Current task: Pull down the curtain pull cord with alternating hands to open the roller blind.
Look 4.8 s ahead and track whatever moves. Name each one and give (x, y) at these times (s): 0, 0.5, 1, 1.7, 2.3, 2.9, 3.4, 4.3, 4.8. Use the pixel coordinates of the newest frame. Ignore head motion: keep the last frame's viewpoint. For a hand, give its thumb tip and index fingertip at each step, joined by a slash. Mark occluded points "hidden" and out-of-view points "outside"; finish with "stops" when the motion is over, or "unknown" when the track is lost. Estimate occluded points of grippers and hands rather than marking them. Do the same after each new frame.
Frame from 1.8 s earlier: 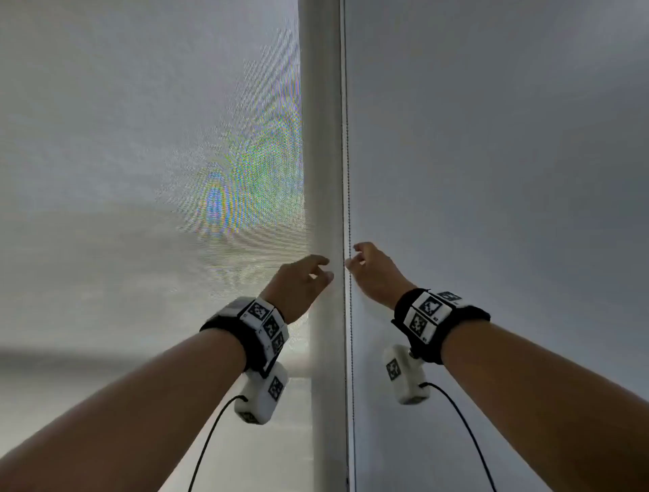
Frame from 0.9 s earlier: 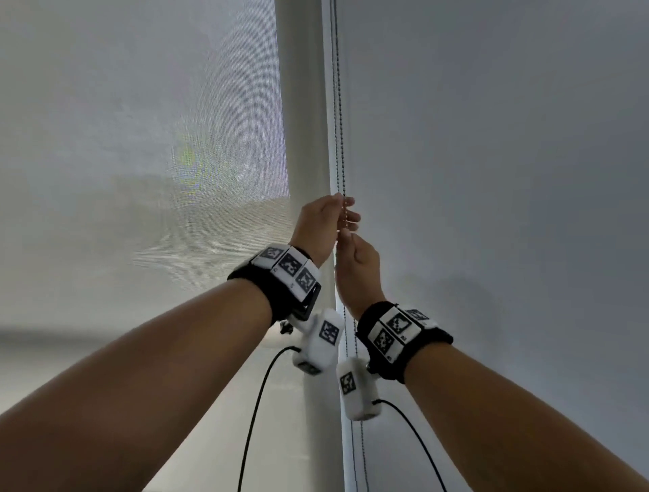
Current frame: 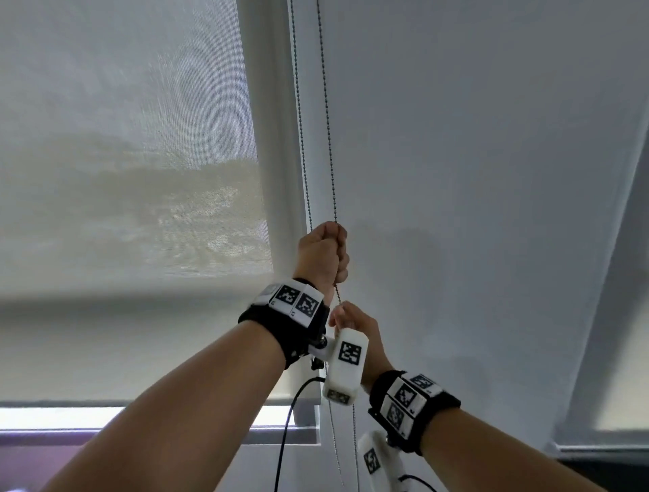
metal bead pull cord: (336, 225) (330, 256) (324, 236) (336, 242) (330, 227) (332, 240) (330, 228) (328, 199) (328, 227)
grey fabric roller blind: (152, 203) (135, 190) (118, 176) (130, 151) (130, 137) (119, 108) (117, 78) (112, 29) outside
left hand: (332, 249)/(343, 242) (325, 314)/(337, 306) (335, 306)/(346, 307) (325, 170)/(351, 178) (332, 251)/(340, 244) (344, 295)/(355, 303) (308, 167)/(342, 180) (334, 201)/(343, 217) (341, 294)/(340, 306)
right hand: (334, 311)/(340, 334) (344, 197)/(326, 206) (320, 166)/(321, 198) (337, 285)/(337, 300) (352, 248)/(334, 255) (327, 155)/(329, 187) (332, 228)/(338, 259) (351, 197)/(333, 201) (319, 152)/(320, 177)

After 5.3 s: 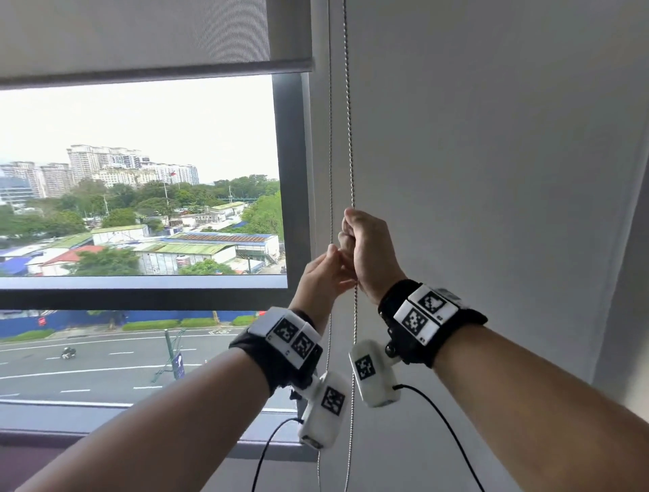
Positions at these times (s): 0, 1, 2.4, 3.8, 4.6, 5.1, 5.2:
metal bead pull cord: (353, 233) (349, 256) (342, 240) (344, 234) (341, 224) (337, 244) (340, 251)
left hand: (335, 248)/(354, 263) (348, 277)/(355, 291) (339, 217)/(349, 216) (329, 238)/(342, 230) (338, 234)/(349, 230) (337, 288)/(346, 303) (342, 290)/(353, 309)
right hand: (349, 216)/(356, 239) (363, 191)/(341, 200) (339, 285)/(334, 309) (343, 241)/(333, 261) (354, 253)/(340, 258) (341, 183)/(325, 195) (342, 204)/(334, 205)

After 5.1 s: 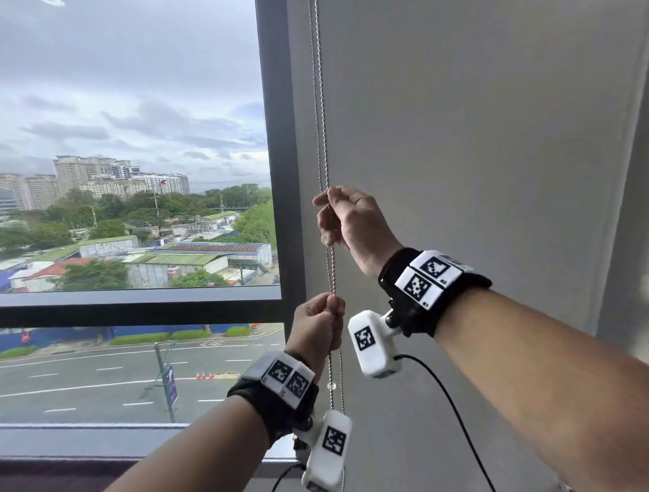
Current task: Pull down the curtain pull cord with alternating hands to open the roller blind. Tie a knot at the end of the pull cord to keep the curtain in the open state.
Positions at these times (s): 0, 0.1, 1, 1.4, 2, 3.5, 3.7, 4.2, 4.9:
metal bead pull cord: (332, 256) (335, 262) (342, 250) (342, 254) (331, 248) (346, 217) (343, 220) (332, 223) (317, 224)
left hand: (332, 300)/(342, 315) (338, 301)/(349, 321) (335, 178)/(356, 185) (332, 236)/(347, 223) (334, 291)/(341, 301) (332, 210)/(318, 205) (340, 218)/(330, 214) (332, 233)/(343, 236) (317, 236)/(324, 248)
right hand: (335, 195)/(319, 207) (336, 215)/(328, 217) (347, 299)/(347, 304) (354, 284)/(337, 292) (332, 179)/(317, 189) (346, 233)/(341, 235) (344, 238)/(337, 239) (336, 255)/(334, 254) (360, 231)/(371, 236)

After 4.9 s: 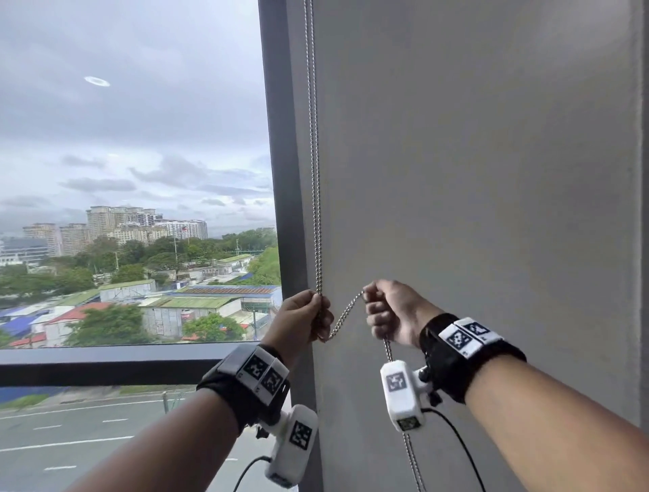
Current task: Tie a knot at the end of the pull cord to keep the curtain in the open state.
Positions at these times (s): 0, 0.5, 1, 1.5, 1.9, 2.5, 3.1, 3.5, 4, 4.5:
metal bead pull cord: (320, 284) (335, 243) (349, 237) (366, 238) (355, 243) (350, 245) (371, 249) (374, 247) (367, 248) (379, 246)
left hand: (320, 296)/(327, 309) (357, 304)/(367, 295) (347, 277)/(341, 279) (340, 268)/(348, 280) (357, 285)/(360, 299) (340, 262)/(347, 261) (323, 268)/(297, 287) (314, 270)/(285, 292) (304, 287)/(267, 311) (301, 282)/(281, 299)
right hand: (365, 290)/(375, 296) (342, 244)/(327, 252) (357, 241)/(351, 246) (372, 240)/(361, 246) (359, 247)/(346, 254) (350, 250)/(341, 253) (380, 279)/(362, 258) (398, 292)/(378, 279) (394, 283)/(382, 276) (399, 274)/(395, 276)

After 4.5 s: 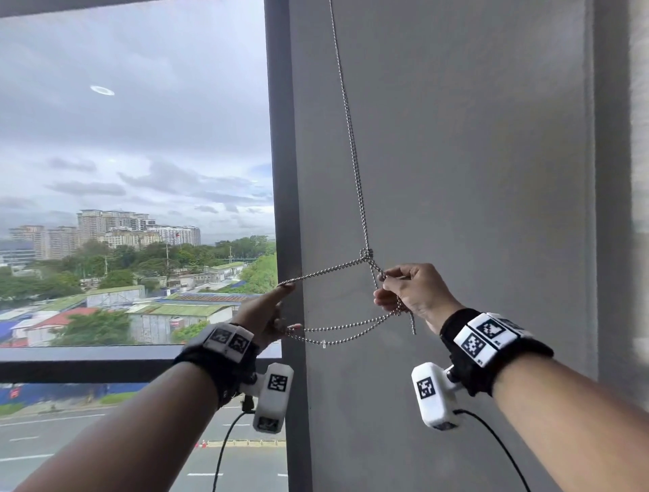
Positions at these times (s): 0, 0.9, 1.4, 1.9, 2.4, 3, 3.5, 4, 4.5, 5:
metal bead pull cord: (366, 257) (341, 278) (339, 276) (336, 279) (345, 282) (343, 266) (337, 255) (335, 244) (345, 247) (337, 259)
left hand: (298, 286)/(280, 301) (344, 284)/(344, 293) (344, 299)/(355, 311) (337, 296)/(353, 301) (353, 348)/(360, 354) (330, 233)/(339, 237) (344, 220)/(350, 227) (335, 253)/(336, 238) (355, 255)/(335, 244) (330, 267)/(323, 261)
right hand: (383, 281)/(380, 283) (348, 284)/(350, 287) (343, 261)/(334, 253) (343, 261)/(338, 260) (334, 256)/(337, 262) (345, 258)/(345, 265) (338, 253)/(328, 270) (353, 237)/(355, 243) (345, 217)/(341, 222) (348, 246)/(344, 254)

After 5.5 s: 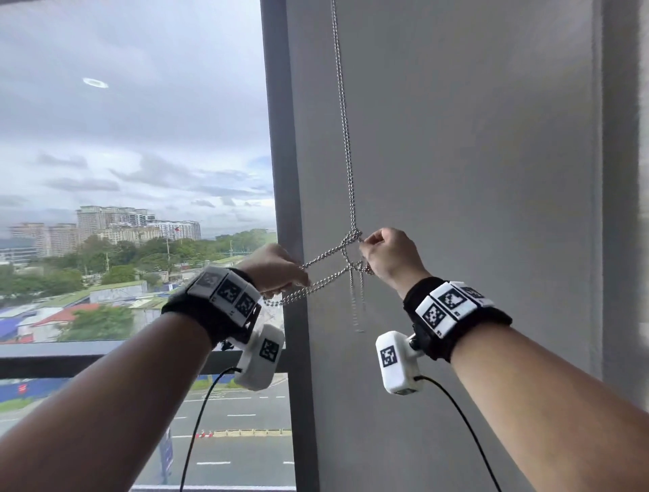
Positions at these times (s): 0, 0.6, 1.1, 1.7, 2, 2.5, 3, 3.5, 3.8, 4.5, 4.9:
metal bead pull cord: (352, 249) (368, 247) (351, 265) (344, 269) (338, 274) (320, 276) (323, 275) (343, 270) (340, 246) (330, 249) (328, 241)
left hand: (310, 279)/(298, 286) (287, 293)/(274, 306) (346, 285)/(347, 289) (344, 279)/(346, 287) (342, 297)/(350, 308) (335, 360)/(338, 366) (343, 359)/(346, 368) (309, 236)/(321, 247) (344, 204)/(355, 220) (336, 242)/(348, 236) (337, 251)/(324, 233)
right hand: (361, 242)/(364, 246) (373, 252)/(373, 264) (347, 268)/(349, 282) (350, 287)/(349, 280) (350, 260)/(347, 264) (327, 244)/(330, 255) (313, 246)/(314, 250) (342, 244)/(343, 246) (345, 243)/(340, 249) (333, 252)/(339, 254) (326, 227)/(329, 224)

